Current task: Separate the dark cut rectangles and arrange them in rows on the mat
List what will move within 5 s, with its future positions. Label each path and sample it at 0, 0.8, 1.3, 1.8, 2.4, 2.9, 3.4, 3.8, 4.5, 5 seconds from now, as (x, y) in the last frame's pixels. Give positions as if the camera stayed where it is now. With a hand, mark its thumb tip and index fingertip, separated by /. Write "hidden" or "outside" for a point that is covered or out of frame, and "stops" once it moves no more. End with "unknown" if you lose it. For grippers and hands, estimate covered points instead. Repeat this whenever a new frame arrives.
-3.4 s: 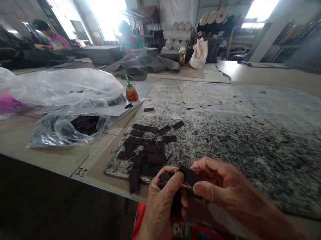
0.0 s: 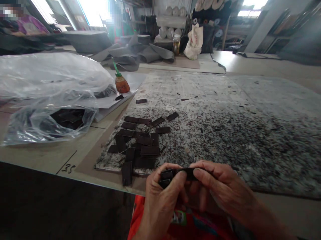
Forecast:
stack of dark rectangles: (167, 179) (154, 204) (125, 200) (101, 198) (115, 188) (115, 187) (113, 188) (111, 187) (110, 188) (108, 189)
bunch of dark cut strips: (146, 155) (146, 155) (146, 155) (146, 155) (143, 155) (144, 155) (141, 156) (138, 156) (139, 158) (139, 161)
left hand: (185, 170)/(183, 174) (159, 179)/(162, 180) unknown
right hand: (192, 170)/(189, 184) (176, 162)/(169, 162) (153, 149)/(156, 131) (150, 148)/(151, 130) (141, 155)/(139, 149) (143, 157)/(140, 147) (138, 160)/(135, 147) (136, 162)/(133, 152) (134, 162)/(132, 155) (133, 166)/(128, 158)

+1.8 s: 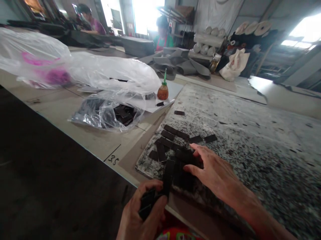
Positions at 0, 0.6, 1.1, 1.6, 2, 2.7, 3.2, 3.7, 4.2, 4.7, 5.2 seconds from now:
stack of dark rectangles: (148, 203) (159, 197) (160, 196) (158, 196) (157, 195) (156, 195) (155, 196) (158, 192) (160, 180) (161, 182) outside
bunch of dark cut strips: (183, 167) (179, 168) (180, 168) (178, 169) (176, 168) (178, 171) (179, 175) (185, 167) (185, 167) (183, 172) outside
left hand: (166, 193)/(160, 188) (171, 192)/(169, 191) (174, 191)/(173, 191) (173, 191)/(170, 178) (174, 192)/(171, 179) (173, 191)/(169, 180) (175, 192)/(167, 181) (172, 182)/(168, 177) (172, 176)/(171, 165) (172, 180)/(170, 165) outside
right hand: (189, 165)/(191, 145) (182, 170)/(179, 161) (183, 172)/(179, 160) (178, 174)/(175, 158) (177, 175)/(174, 163) (176, 175)/(175, 167) (177, 179)/(173, 169) (183, 170)/(184, 160) (182, 172)/(182, 162) (181, 180)/(179, 170) outside

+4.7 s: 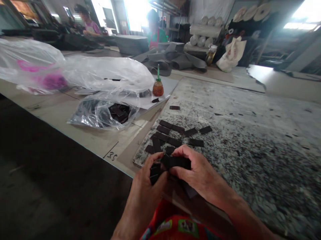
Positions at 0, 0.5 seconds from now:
stack of dark rectangles: (156, 173) (314, 231)
bunch of dark cut strips: (177, 163) outside
left hand: (166, 170)/(164, 156) outside
right hand: (174, 169)/(172, 160) outside

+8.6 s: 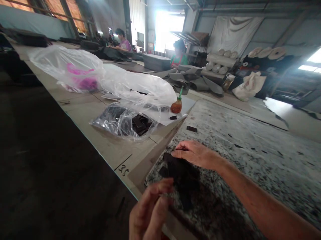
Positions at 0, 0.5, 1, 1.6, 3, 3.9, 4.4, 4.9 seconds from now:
bunch of loose dark rectangles: (177, 160) (173, 160) (176, 162) (200, 157) (194, 179) (204, 179) (214, 185) (223, 178)
small handful of dark rectangles: (167, 173) (167, 173) (167, 173) (167, 173) (178, 167) (190, 192) (196, 193) (207, 176)
right hand: (172, 153)/(178, 157) (171, 168)/(174, 159) (175, 172)/(174, 165) (194, 159)/(188, 152) (194, 190)/(195, 184) (201, 193)/(198, 183) (212, 203)/(209, 190) (214, 177)/(209, 173)

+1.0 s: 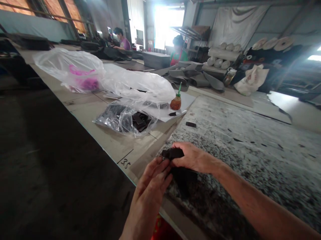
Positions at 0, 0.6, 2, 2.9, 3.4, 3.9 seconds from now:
bunch of loose dark rectangles: (174, 155) (196, 150) (191, 170) (200, 170) (209, 176) (217, 168)
small handful of dark rectangles: (168, 161) (168, 161) (175, 159) (184, 179) (191, 181) (199, 165)
left hand: (158, 172)/(160, 159) (167, 173)/(174, 166) (172, 162)/(177, 157) (179, 182)/(181, 180) (180, 187)/(191, 185) (201, 179)/(196, 169)
right hand: (172, 164)/(172, 158) (190, 151)/(186, 145) (191, 180)/(191, 174) (197, 182)/(195, 174) (207, 191)/(205, 180) (208, 167)/(205, 164)

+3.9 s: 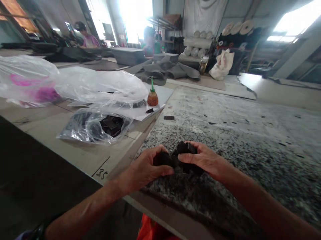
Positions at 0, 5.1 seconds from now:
left hand: (174, 171)/(170, 163) (119, 156)/(126, 157)
right hand: (179, 158)/(179, 155) (156, 110)/(156, 112)

